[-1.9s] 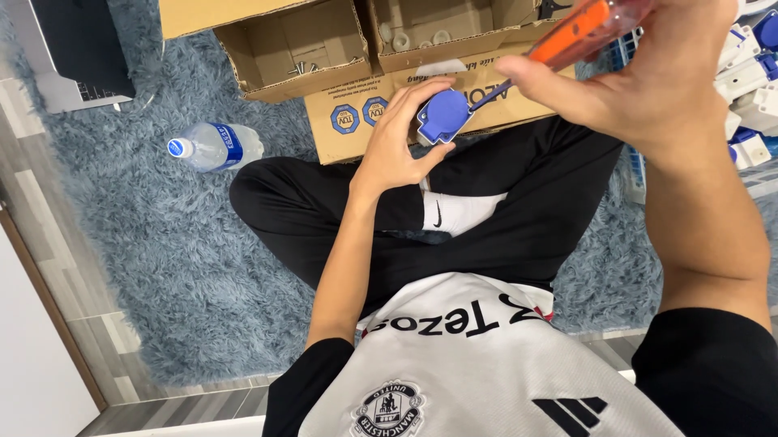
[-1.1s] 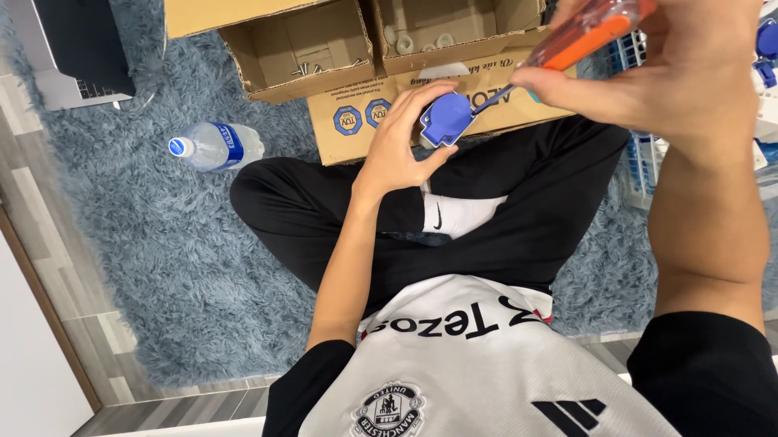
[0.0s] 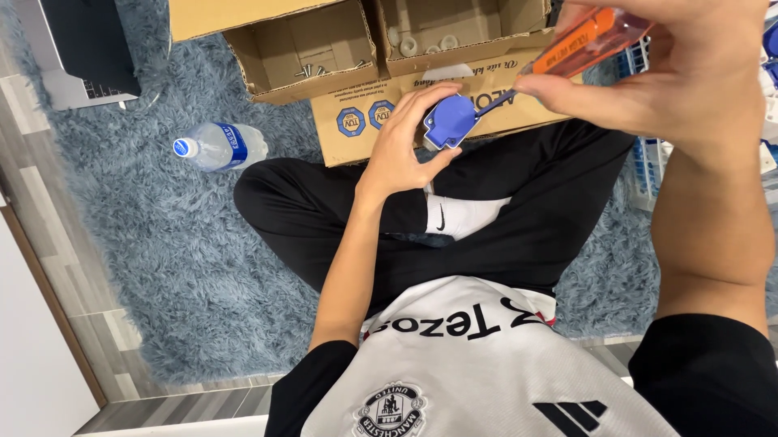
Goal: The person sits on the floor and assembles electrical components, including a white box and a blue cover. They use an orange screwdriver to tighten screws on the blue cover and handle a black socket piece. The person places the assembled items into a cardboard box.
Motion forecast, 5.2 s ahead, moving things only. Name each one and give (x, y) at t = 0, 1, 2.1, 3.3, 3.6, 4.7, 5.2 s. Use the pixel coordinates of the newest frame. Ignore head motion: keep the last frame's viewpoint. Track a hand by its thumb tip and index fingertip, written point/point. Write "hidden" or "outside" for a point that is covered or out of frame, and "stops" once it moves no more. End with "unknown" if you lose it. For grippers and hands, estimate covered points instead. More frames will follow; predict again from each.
orange-handled screwdriver: (553, 59) (546, 65) (548, 65) (555, 68) (562, 72) (544, 67) (583, 46)
right hand: (510, 89)/(563, 43) (538, 92)/(545, 41) (519, 101)/(559, 42) (516, 97)/(558, 16) (480, 102)/(570, 30) (502, 88)/(569, 50) (643, 43)/(617, 77)

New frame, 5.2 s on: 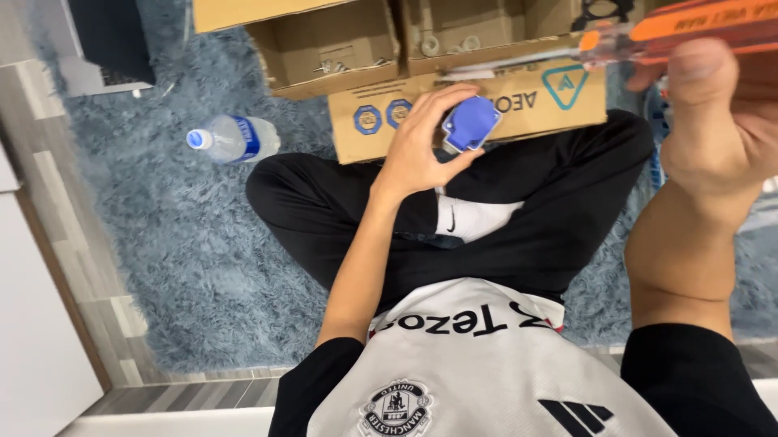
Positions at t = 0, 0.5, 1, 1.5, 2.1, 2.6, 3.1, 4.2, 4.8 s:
orange-handled screwdriver: (614, 45) (414, 26) (410, 35) (409, 38) (421, 35) (492, 27) (519, 32) (587, 101) (603, 105)
small metal screw: hidden hidden hidden hidden (321, 70) (335, 50) (345, 48) (390, 119) (415, 133)
left hand: (485, 151)/(472, 94) (483, 148)/(473, 91) (484, 151)/(472, 91) (484, 151)/(472, 90) (485, 152)/(475, 92) (488, 153)/(462, 83) (394, 115)/(380, 93) (388, 127)/(391, 110) (410, 134)/(417, 122)
right hand: (679, 43)/(647, 79) (438, 27)/outside (427, 34)/outside (431, 39)/(453, 8) (449, 28)/outside (555, 15)/outside (593, 21)/(649, 1) (694, 100)/(735, 70) (698, 104)/(747, 67)

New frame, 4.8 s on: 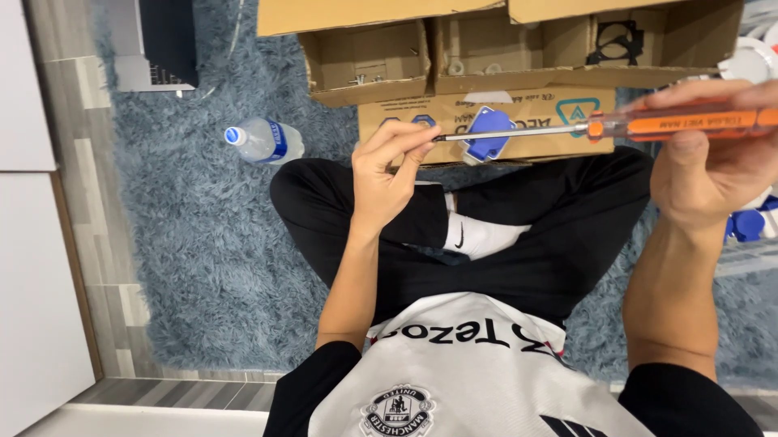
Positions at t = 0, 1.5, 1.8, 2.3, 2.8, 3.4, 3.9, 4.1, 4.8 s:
orange-handled screwdriver: (607, 126) (585, 115) (576, 115) (578, 116) (573, 123) (576, 120) (567, 127) (573, 126) (582, 119)
small metal screw: (435, 138) (517, 143) (514, 144) (516, 143) (519, 142) (518, 144) (517, 144) (513, 146) (523, 141)
left hand: (430, 141)/(438, 129) (491, 164)/(492, 123) stops
right hand: (691, 129)/(732, 99) (597, 129)/(645, 49) (555, 122)/(606, 60) (520, 128)/(584, 62) (577, 144)/(583, 78) (537, 143)/(585, 61) (546, 142)/(575, 88) (523, 140)/(568, 87) (586, 147)/(592, 60)

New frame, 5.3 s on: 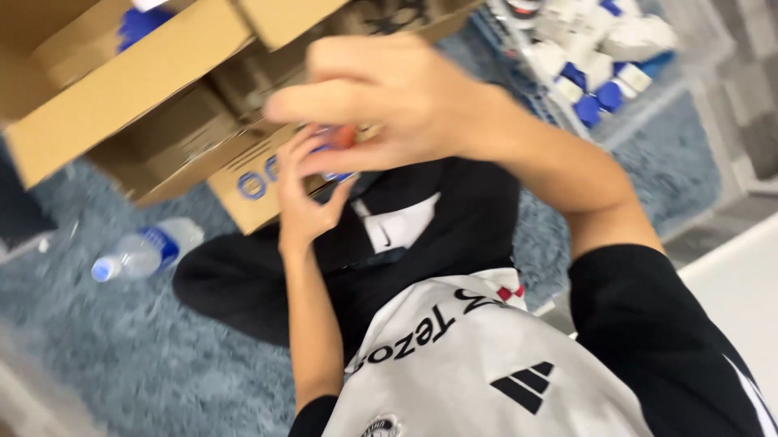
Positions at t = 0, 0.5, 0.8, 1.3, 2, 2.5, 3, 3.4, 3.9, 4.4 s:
orange-handled screwdriver: (340, 137) (337, 116) (344, 126) (357, 116) (359, 125) (350, 129) (349, 129) (355, 130) (403, 134) (452, 146)
white socket box with blue cover: (333, 160) (333, 158) (334, 153) (330, 158) (331, 158) (331, 159) (332, 158) (331, 160) (334, 161) (332, 180)
small metal screw: hidden hidden hidden hidden (331, 171) (326, 173) (327, 173) (343, 167) (355, 162) hidden
left hand: (353, 172)/(326, 138) (353, 171)/(324, 138) (352, 172)/(327, 138) (350, 177)/(326, 141) (351, 179)/(326, 142) (351, 177)/(325, 142) (350, 179)/(324, 142) (351, 179)/(325, 143) (353, 180)/(323, 148) (349, 203)/(307, 167)
right hand: (308, 155)/(274, 109) (353, 115)/(276, 94) (337, 149)/(295, 102) (315, 169)/(325, 75) (341, 151)/(317, 97) (332, 162)/(317, 90) (344, 154)/(311, 95) (333, 173)/(328, 94) (367, 134)/(412, 65) (439, 125)/(430, 114)

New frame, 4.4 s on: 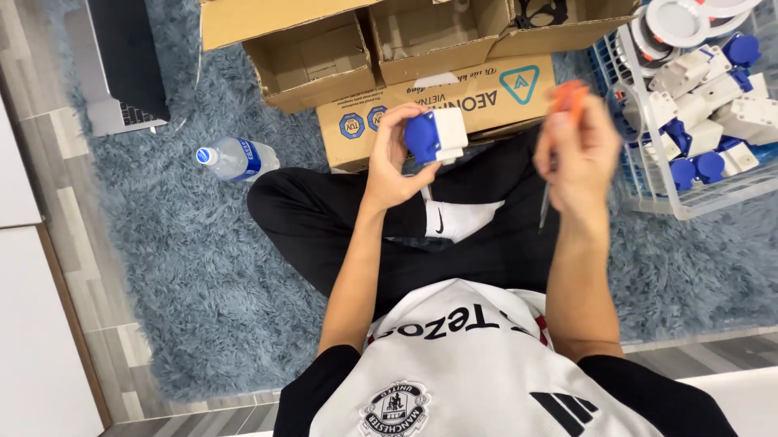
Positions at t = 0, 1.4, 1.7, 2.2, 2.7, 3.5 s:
orange-handled screwdriver: (559, 136) (503, 238) (507, 233) (506, 233) (509, 247) (506, 245)
white socket box with blue cover: (435, 135) (461, 228) (464, 223) (465, 223) (469, 236) (457, 236)
left hand: (440, 162)/(419, 114) (455, 255)/(445, 216) (464, 269)/(444, 188) (465, 256)/(452, 202) (472, 272)/(453, 202) (459, 270)/(452, 227)
right hand: (557, 112)/(549, 102) (481, 252)/(480, 187) (470, 248)/(485, 189) (489, 249)/(486, 183) (482, 257)/(485, 198) (474, 254)/(479, 201)

